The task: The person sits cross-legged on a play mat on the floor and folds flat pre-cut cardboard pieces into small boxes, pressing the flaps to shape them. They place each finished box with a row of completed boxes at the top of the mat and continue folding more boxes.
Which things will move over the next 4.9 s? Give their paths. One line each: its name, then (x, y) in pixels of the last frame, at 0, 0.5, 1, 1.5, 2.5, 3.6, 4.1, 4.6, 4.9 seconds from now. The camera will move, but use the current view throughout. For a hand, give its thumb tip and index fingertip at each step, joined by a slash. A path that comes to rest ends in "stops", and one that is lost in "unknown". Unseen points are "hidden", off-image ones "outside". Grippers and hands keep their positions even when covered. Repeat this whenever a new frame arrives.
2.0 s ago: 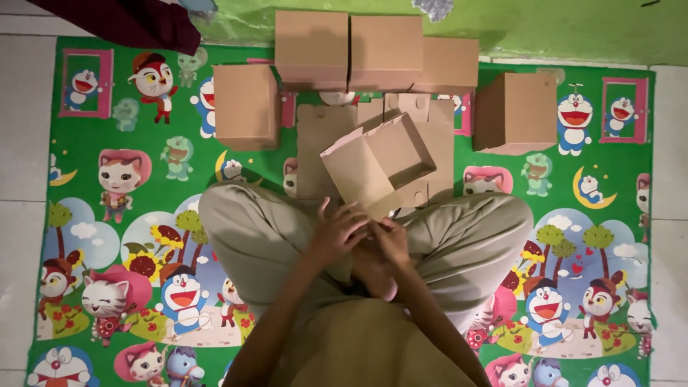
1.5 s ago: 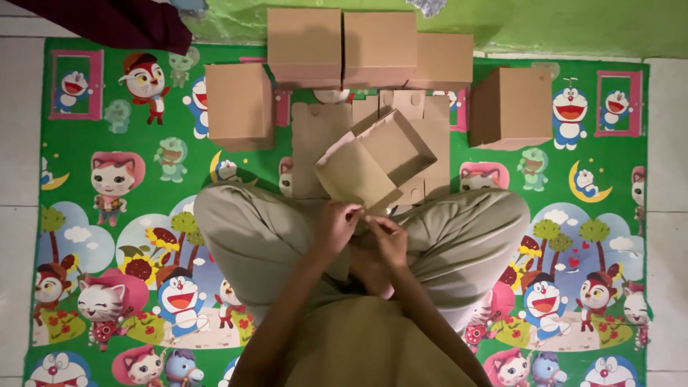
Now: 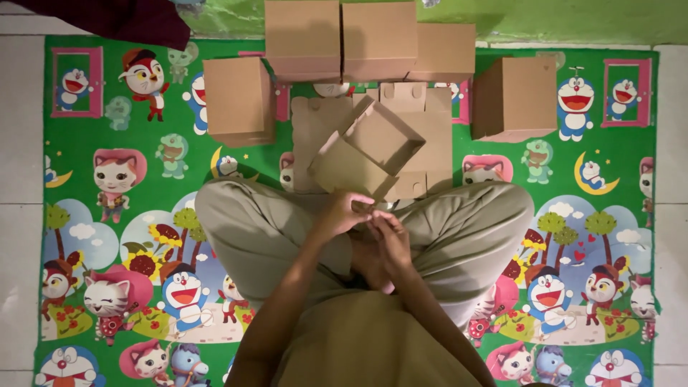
small brown cardboard box: (367, 154) (361, 158) (364, 150) (358, 136) (361, 150) (359, 153) (360, 148) (366, 141) (368, 142)
left hand: (370, 216)/(372, 201) (363, 210)/(363, 205) (351, 199)/(351, 201) (333, 177)/(313, 160) (329, 194)/(332, 193) (343, 137)/(328, 138) (349, 122)/(327, 115) (345, 120)/(334, 88) (340, 128)/(335, 87)
right hand: (375, 213)/(374, 212) (370, 211)/(367, 208) (403, 191)/(406, 179) (370, 181)/(377, 183) (400, 195)/(401, 192) (385, 153)/(393, 145) (382, 122)/(385, 112) (397, 120)/(400, 83) (404, 123)/(406, 85)

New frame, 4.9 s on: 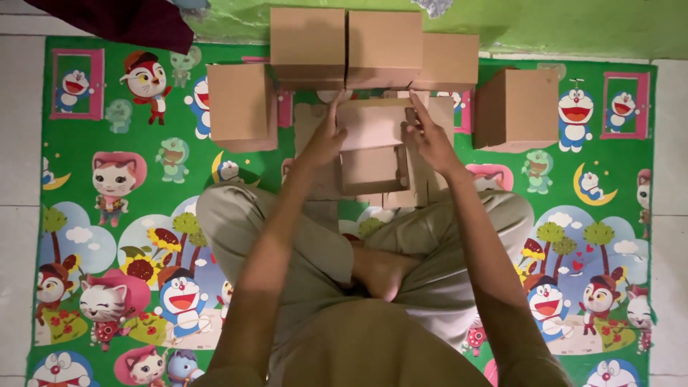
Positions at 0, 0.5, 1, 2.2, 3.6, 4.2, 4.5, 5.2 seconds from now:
small brown cardboard box: (373, 146) (377, 163) (375, 173) (373, 171) (368, 170) (370, 167) (381, 162) (467, 51)
left hand: (345, 131)/(340, 90) (337, 167)/(343, 124) (335, 200)/(329, 169) (339, 185)/(330, 183) (338, 194)/(335, 190) (345, 194)/(345, 198) (357, 191)/(352, 182) (367, 196)/(339, 159)
right hand: (410, 128)/(413, 90) (419, 161)/(415, 132) (418, 195)/(408, 164) (406, 186)/(413, 177) (398, 187)/(401, 185) (399, 185)/(401, 165) (402, 179)/(412, 171) (484, 67)/(483, 82)

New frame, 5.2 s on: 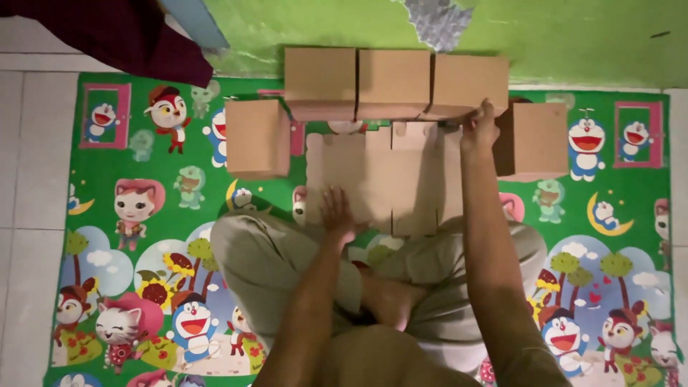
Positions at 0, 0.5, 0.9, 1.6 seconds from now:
right hand: (488, 99)/(487, 111) (470, 104)/(468, 114) (438, 192)/(447, 191) (402, 181)/(417, 161)

